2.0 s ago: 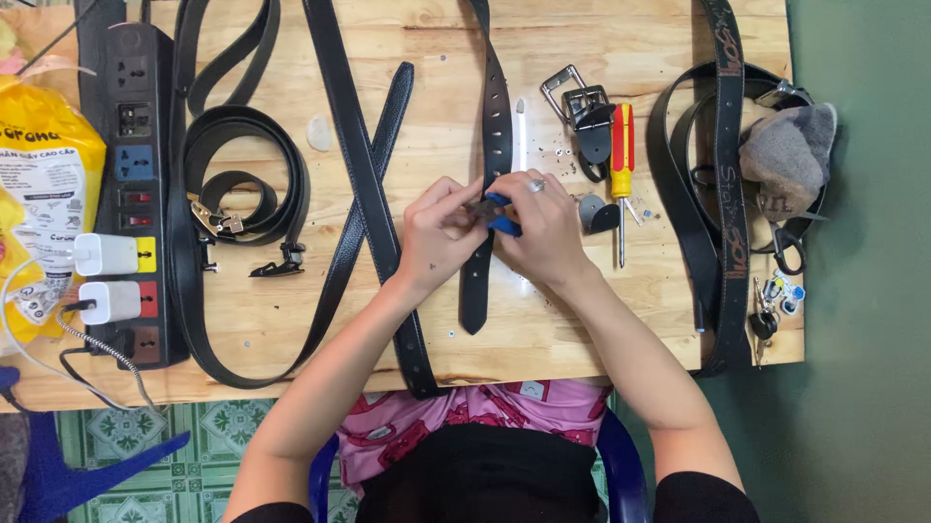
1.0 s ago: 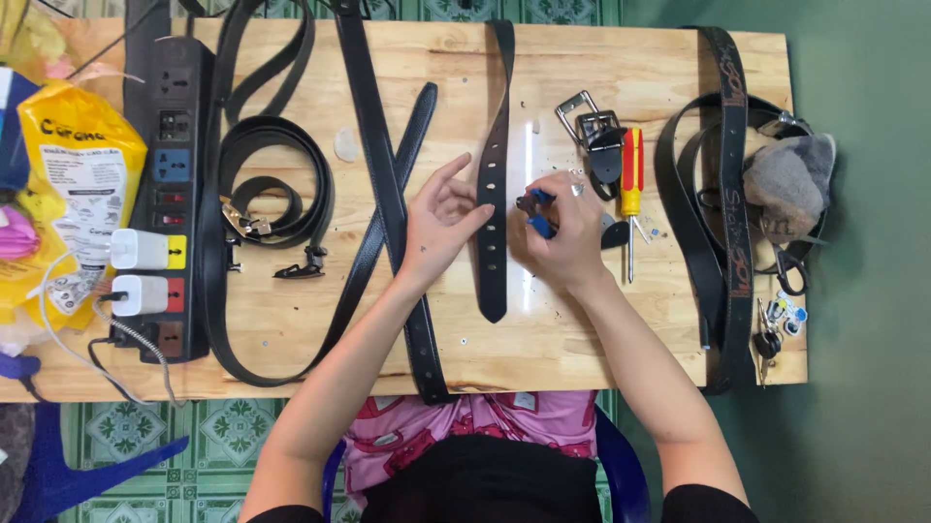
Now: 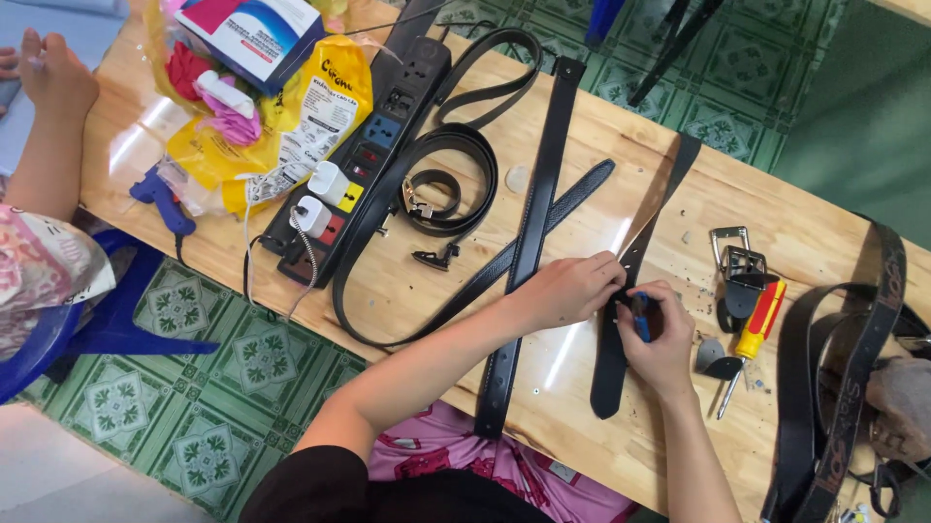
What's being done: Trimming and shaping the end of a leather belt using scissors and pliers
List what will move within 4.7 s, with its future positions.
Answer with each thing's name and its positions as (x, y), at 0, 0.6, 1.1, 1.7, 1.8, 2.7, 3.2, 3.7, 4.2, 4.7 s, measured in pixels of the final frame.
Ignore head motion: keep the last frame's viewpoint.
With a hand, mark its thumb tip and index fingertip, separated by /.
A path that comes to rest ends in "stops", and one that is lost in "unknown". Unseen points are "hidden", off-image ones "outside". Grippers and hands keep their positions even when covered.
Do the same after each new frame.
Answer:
black leather belt with punched holes: (631, 264) (626, 262) (639, 264) (636, 257) (635, 258) (641, 241) (646, 241) (652, 248) stops
blue-handled cutting pliers: (639, 314) (646, 308) (666, 298) (669, 300) (671, 300) (674, 300) (670, 295) (667, 301) (659, 299) (658, 302)
left hand: (620, 288)/(617, 283) (608, 262)/(608, 260) (606, 259)/(598, 261) (634, 277)/(630, 267) (634, 279)/(625, 260) (617, 244)/(631, 252) (624, 254)/(631, 253) (625, 262)/(632, 261) stops
right hand: (621, 301)/(629, 292) (620, 292)/(635, 290) (638, 288)/(655, 282) (629, 293)/(657, 281) (626, 295)/(657, 282) (659, 286)/(681, 268) (667, 289)/(673, 267) (663, 293)/(666, 275) (653, 302)/(653, 283) (649, 299)/(657, 276)

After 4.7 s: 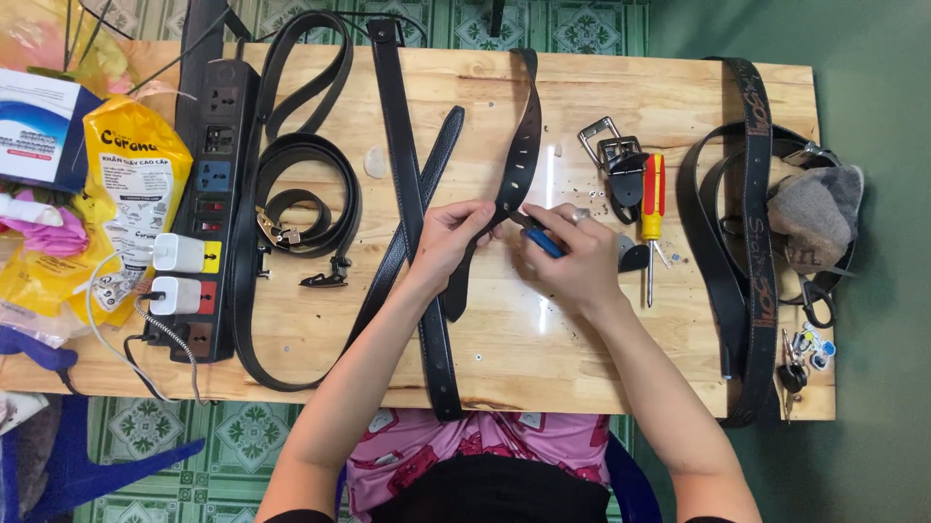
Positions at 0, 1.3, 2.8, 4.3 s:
blue-handled cutting pliers: (538, 235) (524, 237) (519, 238) (534, 237)
right hand: (531, 236)/(525, 211) (513, 239)/(503, 257) (511, 232)/(514, 214) (524, 231)/(527, 201)

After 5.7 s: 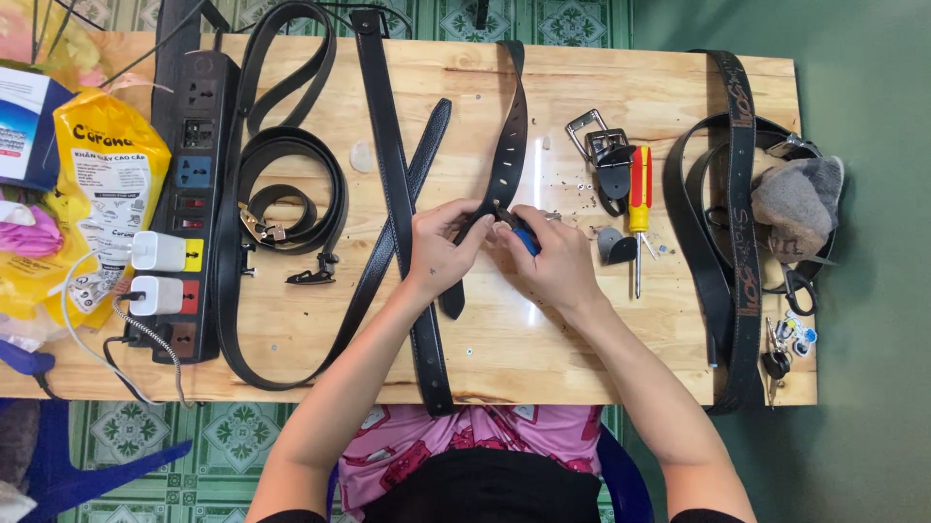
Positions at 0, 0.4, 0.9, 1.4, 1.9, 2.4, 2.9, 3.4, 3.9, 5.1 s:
black leather belt with punched holes: (503, 180) (502, 178) (499, 176) (479, 175) (481, 174) (478, 177) (480, 176) (476, 178) (472, 178) (465, 176)
blue-handled cutting pliers: (521, 231) (517, 227) (509, 234) (567, 201) (537, 222) (541, 223) (552, 213) (526, 233) (513, 250) (511, 254)
left hand: (489, 214)/(498, 211) (491, 211)/(499, 209) (486, 208)/(493, 202) (473, 202)/(480, 192) (485, 209)/(485, 193) (488, 213)/(482, 197) (482, 216)/(481, 197) (493, 215)/(478, 195) (492, 213)/(475, 193) (484, 213)/(469, 188)
right hand: (502, 231)/(513, 215) (506, 221)/(496, 223) (515, 211)/(491, 233) (589, 185)/(554, 190) (511, 224)/(524, 197) (535, 216)/(547, 233) (530, 216)/(561, 236) (502, 248)/(536, 253) (497, 269)/(528, 268) (500, 277)/(523, 276)

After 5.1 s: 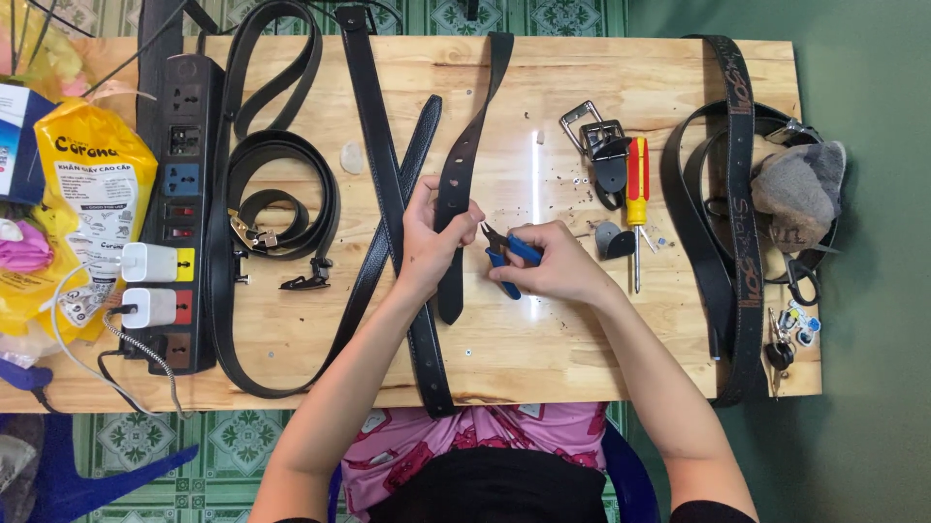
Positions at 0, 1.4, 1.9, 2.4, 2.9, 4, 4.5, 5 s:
black leather belt with punched holes: (457, 176) (463, 177) (469, 178) (477, 180) (474, 174) (476, 190) (466, 195) (465, 191)
blue-handled cutting pliers: (506, 254) (537, 212) (538, 207) (554, 205) (540, 200) (534, 206) stops
black-handled scissors: (799, 276) (799, 276) (799, 276) (799, 276) (799, 276) (816, 268) (812, 267) (843, 200)
left hand: (478, 213)/(461, 187) (479, 207)/(467, 187) (492, 215)/(473, 191) (500, 219)/(481, 193) (501, 228)/(474, 192) (497, 227)/(479, 197) (475, 220)/(470, 206) (484, 219)/(465, 203)
right hand: (495, 278)/(519, 276) (514, 220)/(545, 230) (516, 217)/(547, 232) (535, 200)/(551, 224) (543, 216)/(562, 213) (810, 279)/(818, 269) (867, 294)/(842, 268) (930, 245)/outside

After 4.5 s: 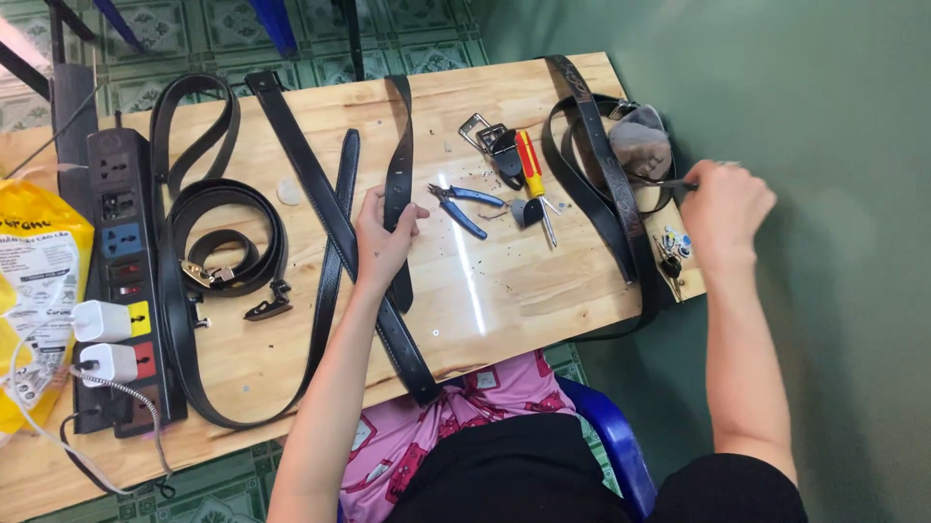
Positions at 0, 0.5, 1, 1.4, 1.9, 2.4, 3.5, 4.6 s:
black leather belt with punched holes: (399, 186) (397, 181) (403, 167) (402, 162) (402, 161) (398, 155) (386, 146) (393, 152)
black-handled scissors: (669, 185) (648, 99) (493, 131) (480, 119) (505, 174) (472, 178) (448, 203) (454, 209)
left hand: (411, 206)/(404, 195) (419, 201)/(400, 192) (406, 187)/(407, 177) (405, 185)/(407, 175) (403, 185)/(406, 175) (398, 179)/(402, 175) (378, 170)/(384, 168) (390, 174)/(397, 173)
right hand: (709, 193)/(689, 181) (703, 115)/(713, 113) (497, 158)/(489, 155) (541, 161)/(473, 155) (518, 184)/(480, 188) (476, 206)/(480, 195) (464, 224)/(479, 210) (471, 231)/(479, 224)

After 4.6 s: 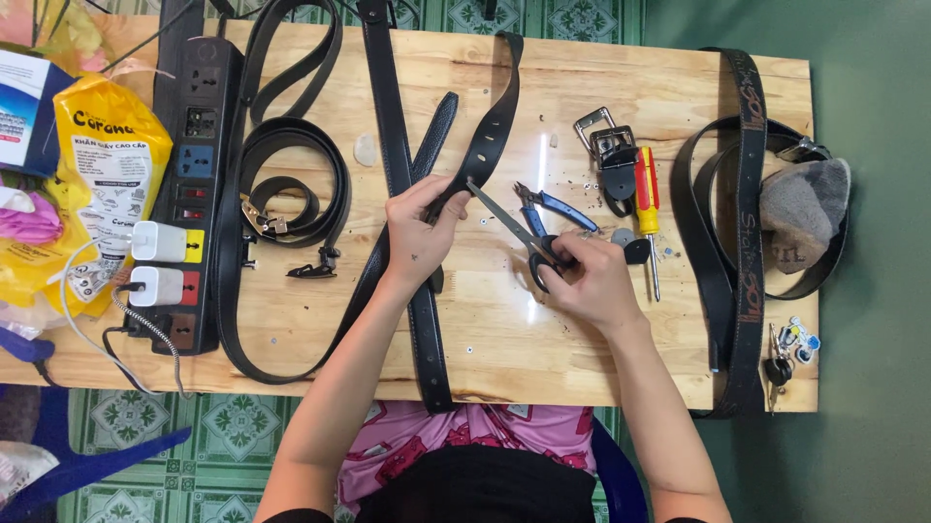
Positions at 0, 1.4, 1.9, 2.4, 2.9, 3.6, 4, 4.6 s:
black-handled scissors: (529, 241) (577, 231) (525, 225) (527, 230) (527, 234) (522, 237) (521, 237) (513, 242)
left hand: (468, 187)/(476, 189) (471, 194)/(478, 179) (446, 185)/(473, 180) (445, 183)/(469, 175) (445, 183)/(469, 176) (455, 189)/(469, 166) (458, 190)/(468, 164) (469, 197)/(470, 171)
right hand: (541, 267)/(553, 263) (583, 258)/(562, 267) (534, 256)/(557, 248) (533, 252)/(558, 253) (533, 259)/(553, 257) (527, 268)/(544, 261) (526, 270)/(544, 263) (519, 272)/(536, 270)

